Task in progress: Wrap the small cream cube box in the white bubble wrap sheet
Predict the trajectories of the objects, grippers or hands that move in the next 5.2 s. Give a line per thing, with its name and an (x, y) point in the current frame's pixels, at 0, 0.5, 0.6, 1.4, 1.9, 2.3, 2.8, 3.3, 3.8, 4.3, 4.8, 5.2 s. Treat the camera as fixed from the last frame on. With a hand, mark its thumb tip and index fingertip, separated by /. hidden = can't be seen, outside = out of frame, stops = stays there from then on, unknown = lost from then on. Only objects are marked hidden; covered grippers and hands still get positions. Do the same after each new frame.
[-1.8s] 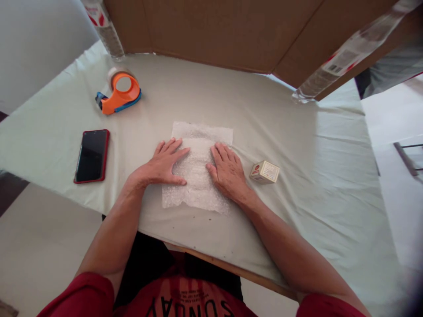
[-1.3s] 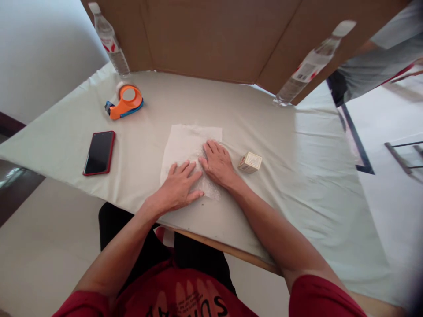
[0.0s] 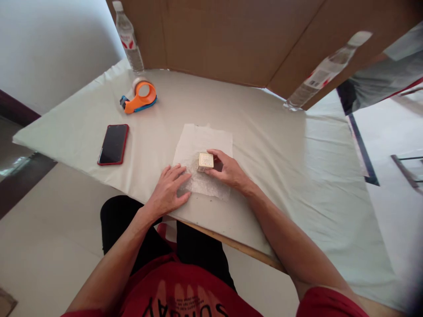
white bubble wrap sheet: (204, 161) (204, 161) (204, 161) (206, 150) (209, 154) stops
left hand: (187, 191)/(191, 176) (188, 182)/(192, 183) (188, 184)/(193, 181) (204, 158)/(202, 160) (206, 161)/(201, 163) (208, 162)/(204, 163) (209, 163)/(203, 162) (195, 151)/(193, 153) (188, 164)/(180, 169) (189, 163)/(176, 160) (192, 161)/(182, 161) (191, 160)/(186, 163)
right hand: (205, 170)/(205, 151) (206, 167)/(206, 150) (205, 167)/(206, 151) (212, 162)/(213, 161) (213, 162)/(216, 165) (214, 163)/(218, 165) (222, 156)/(220, 154) (204, 173)/(204, 173) (204, 168)/(202, 164) (202, 166)/(200, 162) (203, 164)/(200, 168) (201, 166)/(200, 169)

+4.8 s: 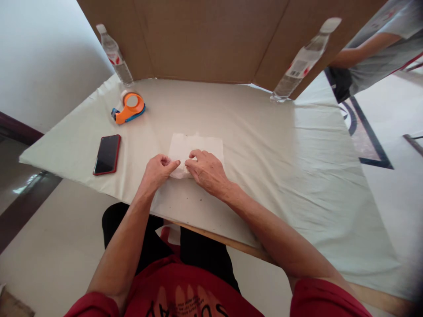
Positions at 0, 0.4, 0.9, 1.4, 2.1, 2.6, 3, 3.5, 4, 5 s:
small cream cube box: (185, 166) (185, 167) (188, 165) (195, 167) (201, 174) stops
white bubble wrap sheet: (194, 155) (195, 156) (200, 154) (204, 154) (206, 162) (203, 160) (198, 157) stops
left hand: (179, 163)/(171, 164) (178, 162)/(174, 165) (185, 157)/(180, 161) (189, 165)/(196, 167) (193, 171)/(198, 167) (193, 173)/(197, 168) (192, 173)/(197, 168) (194, 173)/(193, 156) (195, 172)/(200, 155) (195, 172)/(203, 166)
right hand: (189, 165)/(188, 168) (188, 167)/(188, 169) (188, 169)/(188, 167) (203, 162)/(193, 161) (209, 172)/(222, 156) (207, 168)/(214, 147) (198, 164)/(205, 148) (199, 179)/(196, 154) (207, 160)/(202, 155) (196, 144)/(198, 147)

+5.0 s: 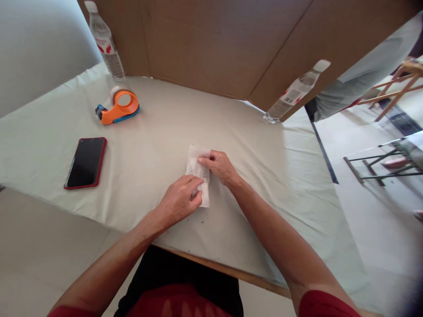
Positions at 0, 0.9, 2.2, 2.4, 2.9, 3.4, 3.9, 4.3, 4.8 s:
small cream cube box: (201, 193) (197, 194) (199, 179) stops
white bubble wrap sheet: (199, 174) (197, 188) (199, 175) stops
left hand: (196, 190)/(205, 184) (194, 188)/(193, 171) (197, 175)/(195, 165) (197, 176)/(192, 170) (198, 179)/(195, 165) (199, 177)/(197, 174) (198, 175)/(196, 176) (198, 176)/(195, 164) (199, 176)/(191, 155)
right hand: (199, 159)/(200, 161) (201, 190)/(192, 187) (205, 165)/(202, 159) (213, 163)/(211, 159) (204, 169)/(197, 168) (206, 170)/(199, 164) (206, 167)/(202, 167) (206, 169)/(200, 169) (205, 167)/(202, 171)

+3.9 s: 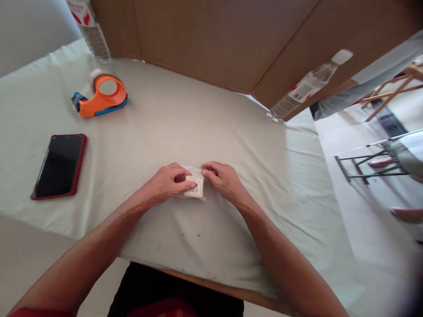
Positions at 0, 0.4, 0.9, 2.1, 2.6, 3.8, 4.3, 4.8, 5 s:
left hand: (194, 183)/(192, 181) (195, 184)/(191, 167) (196, 184)/(187, 157) (196, 183)/(193, 162) (194, 181)/(194, 182) stops
right hand: (203, 172)/(199, 170) (204, 173)/(197, 173) (203, 173)/(200, 177) (197, 172)/(193, 174) (196, 174)/(192, 181) unknown

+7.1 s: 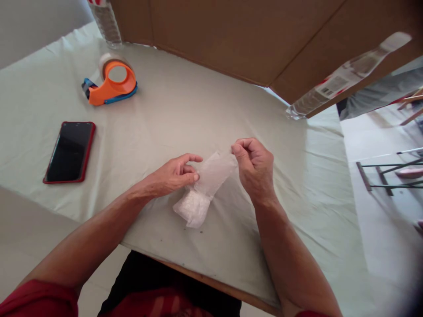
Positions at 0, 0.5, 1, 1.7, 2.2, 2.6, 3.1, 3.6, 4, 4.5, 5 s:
small cream cube box: (194, 206) (194, 206) (194, 206) (194, 206) (194, 206) (233, 176) (271, 183) (271, 183) (271, 183) (271, 183) (268, 180)
white bubble wrap sheet: (204, 188) (194, 187) (204, 166) (195, 165) (192, 184) (196, 182) (197, 175) stops
left hand: (202, 179)/(205, 166) (196, 164)/(191, 167) (185, 149)/(181, 147) (160, 151)/(166, 139) (176, 174)/(191, 163) (193, 188)/(204, 162) (205, 197)/(204, 164) (199, 178)/(194, 154) (201, 182)/(192, 152) (204, 186)/(199, 157) (204, 195)/(202, 163)
right hand: (235, 145)/(233, 151) (198, 173)/(211, 177) (228, 153)/(229, 150) (205, 178)/(203, 184) (197, 206)/(192, 202) (229, 183)/(231, 162) (226, 191)/(229, 166) (208, 169)/(208, 153) (217, 168)/(214, 153) (209, 170)/(206, 156) (238, 166)/(241, 142)

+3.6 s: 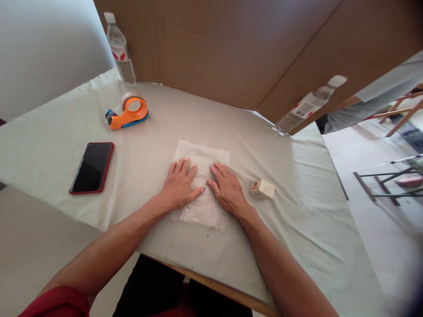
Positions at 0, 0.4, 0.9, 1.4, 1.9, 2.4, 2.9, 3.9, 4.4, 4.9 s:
small cream cube box: (262, 188) (262, 188) (262, 188) (261, 187) (259, 185) (202, 180) (200, 181) (201, 181) (201, 179) (201, 184)
white bubble wrap sheet: (200, 184) (201, 183) (199, 183) (199, 183) (199, 183) (199, 183) (199, 183) (198, 179) (200, 174) (205, 173)
left hand: (202, 187)/(196, 167) (204, 192)/(195, 165) (207, 195)/(201, 169) (207, 203)/(204, 174) (189, 183)/(198, 162) (184, 185)/(196, 162) (183, 181)/(199, 166) (193, 186)/(202, 170) (199, 183)/(195, 174) (198, 179)/(191, 180)
right hand: (209, 180)/(209, 166) (218, 178)/(214, 165) (211, 180)/(207, 168) (235, 175)/(236, 155) (254, 191)/(258, 173) (203, 188)/(199, 168) (201, 189)/(198, 171) (204, 215)/(197, 215) (207, 176)/(209, 180) (204, 178)/(206, 181)

